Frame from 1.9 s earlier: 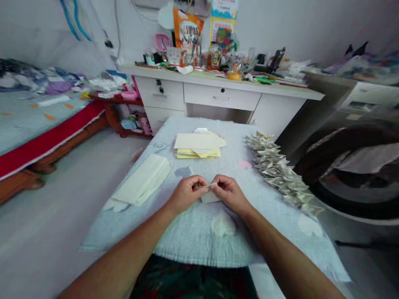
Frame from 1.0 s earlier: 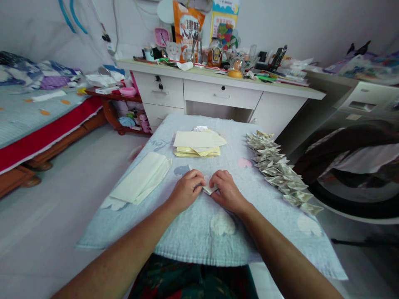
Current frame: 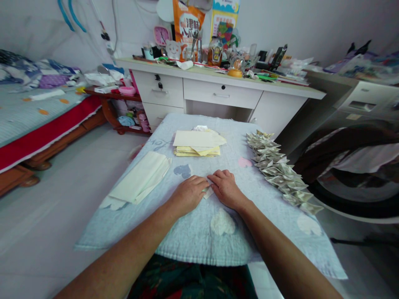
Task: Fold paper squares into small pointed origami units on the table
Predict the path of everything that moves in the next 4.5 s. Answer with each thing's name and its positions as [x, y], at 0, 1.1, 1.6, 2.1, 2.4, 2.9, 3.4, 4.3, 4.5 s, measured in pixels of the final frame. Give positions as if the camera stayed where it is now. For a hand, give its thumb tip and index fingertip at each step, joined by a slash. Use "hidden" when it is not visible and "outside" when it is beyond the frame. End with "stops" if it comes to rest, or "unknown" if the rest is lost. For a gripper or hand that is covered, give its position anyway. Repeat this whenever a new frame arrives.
left hand: [205, 193]/[211, 189] [203, 193]/[214, 188] [203, 194]/[214, 188] [201, 184]/[203, 172] [199, 184]/[195, 182] [200, 182]/[205, 178] [202, 187]/[207, 180] [195, 192]/[205, 186] [200, 189]/[206, 188]
right hand: [212, 186]/[205, 179] [220, 188]/[211, 185] [225, 191]/[219, 193] [209, 191]/[206, 184] [207, 195]/[207, 183] [205, 197]/[207, 183] [205, 197]/[210, 175] [213, 198]/[213, 182] [211, 196]/[212, 187]

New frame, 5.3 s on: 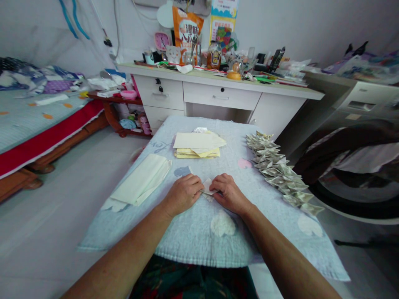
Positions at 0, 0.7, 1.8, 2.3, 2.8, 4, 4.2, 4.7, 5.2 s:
left hand: [201, 192]/[203, 193] [200, 189]/[201, 191] [199, 186]/[199, 189] [203, 186]/[199, 189] [202, 184]/[200, 189] [202, 186]/[211, 183] [203, 186]/[211, 183] [198, 186]/[203, 174] [202, 187]/[204, 187]
right hand: [215, 193]/[210, 193] [216, 190]/[217, 191] [216, 185]/[218, 188] [216, 186]/[219, 188] [216, 184]/[219, 188] [224, 183]/[225, 184] [219, 182]/[217, 181] [207, 187]/[209, 187] [207, 186]/[208, 187]

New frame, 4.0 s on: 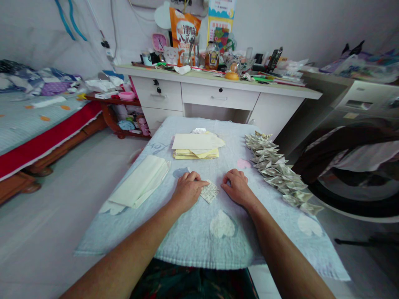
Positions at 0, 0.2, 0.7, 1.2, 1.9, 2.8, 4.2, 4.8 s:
left hand: [200, 187]/[210, 184] [202, 187]/[210, 184] [196, 187]/[202, 175] [201, 188]/[203, 188] [200, 189]/[207, 184] [203, 187]/[205, 180] [200, 193]/[201, 193] [199, 187]/[199, 190]
right hand: [223, 184]/[223, 184] [218, 183]/[216, 182] [206, 188]/[208, 189] [206, 187]/[207, 188] [216, 188]/[219, 174] [211, 187]/[212, 181] [216, 192]/[214, 192] [215, 185]/[215, 187]

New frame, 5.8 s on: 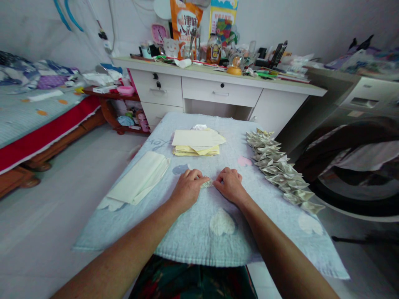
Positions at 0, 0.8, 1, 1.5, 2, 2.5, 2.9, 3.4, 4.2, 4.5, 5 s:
left hand: [200, 185]/[210, 180] [204, 184]/[210, 182] [204, 184]/[211, 182] [205, 184]/[211, 182] [203, 184]/[209, 182] [195, 187]/[194, 185] [196, 185]/[195, 187] [194, 186]/[193, 187] [204, 190]/[208, 186] [205, 191]/[208, 190] [203, 193]/[209, 191]
right hand: [215, 182]/[217, 185] [217, 182]/[218, 185] [221, 181]/[221, 184] [209, 182]/[216, 172] [209, 182]/[215, 170] [208, 183]/[215, 170] [208, 183]/[215, 170] [209, 183]/[215, 170] [208, 182]/[214, 167] [209, 182]/[215, 166] [217, 182]/[220, 163]

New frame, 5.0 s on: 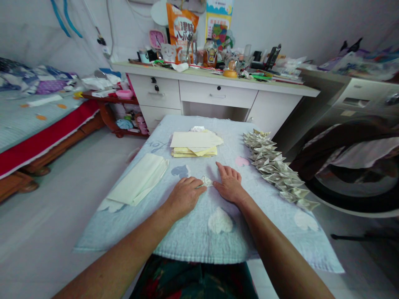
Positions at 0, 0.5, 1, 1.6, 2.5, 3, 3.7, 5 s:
left hand: [201, 193]/[207, 191] [198, 191]/[207, 190] [192, 194]/[199, 191] [197, 190]/[203, 177] [208, 181]/[213, 172] [209, 183]/[210, 172] [209, 181]/[208, 171] [207, 179]/[205, 169]
right hand: [215, 182]/[217, 163] [213, 184]/[208, 179] [210, 185]/[205, 185] [209, 184]/[207, 186] [212, 175]/[212, 179] [210, 179]/[213, 182] [215, 180]/[215, 175] [209, 179]/[211, 182]

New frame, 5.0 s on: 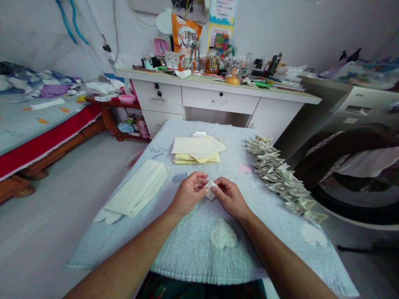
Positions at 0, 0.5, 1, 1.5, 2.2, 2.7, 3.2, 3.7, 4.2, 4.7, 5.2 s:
left hand: [211, 189]/[208, 177] [210, 187]/[211, 189] [210, 186]/[210, 188] [208, 182]/[209, 182] [210, 183]/[210, 185] [210, 186]/[206, 180] [208, 192]/[208, 195] [203, 201]/[208, 195] [206, 200]/[208, 199] [204, 197]/[206, 198] [202, 196]/[203, 197]
right hand: [212, 188]/[214, 191] [212, 190]/[213, 194] [209, 194]/[210, 194] [207, 197]/[207, 198] [209, 194]/[211, 201] [218, 197]/[215, 186] [214, 199]/[211, 196] [213, 199]/[211, 197] [210, 199]/[209, 200] [213, 198]/[210, 198] [212, 195]/[210, 198]

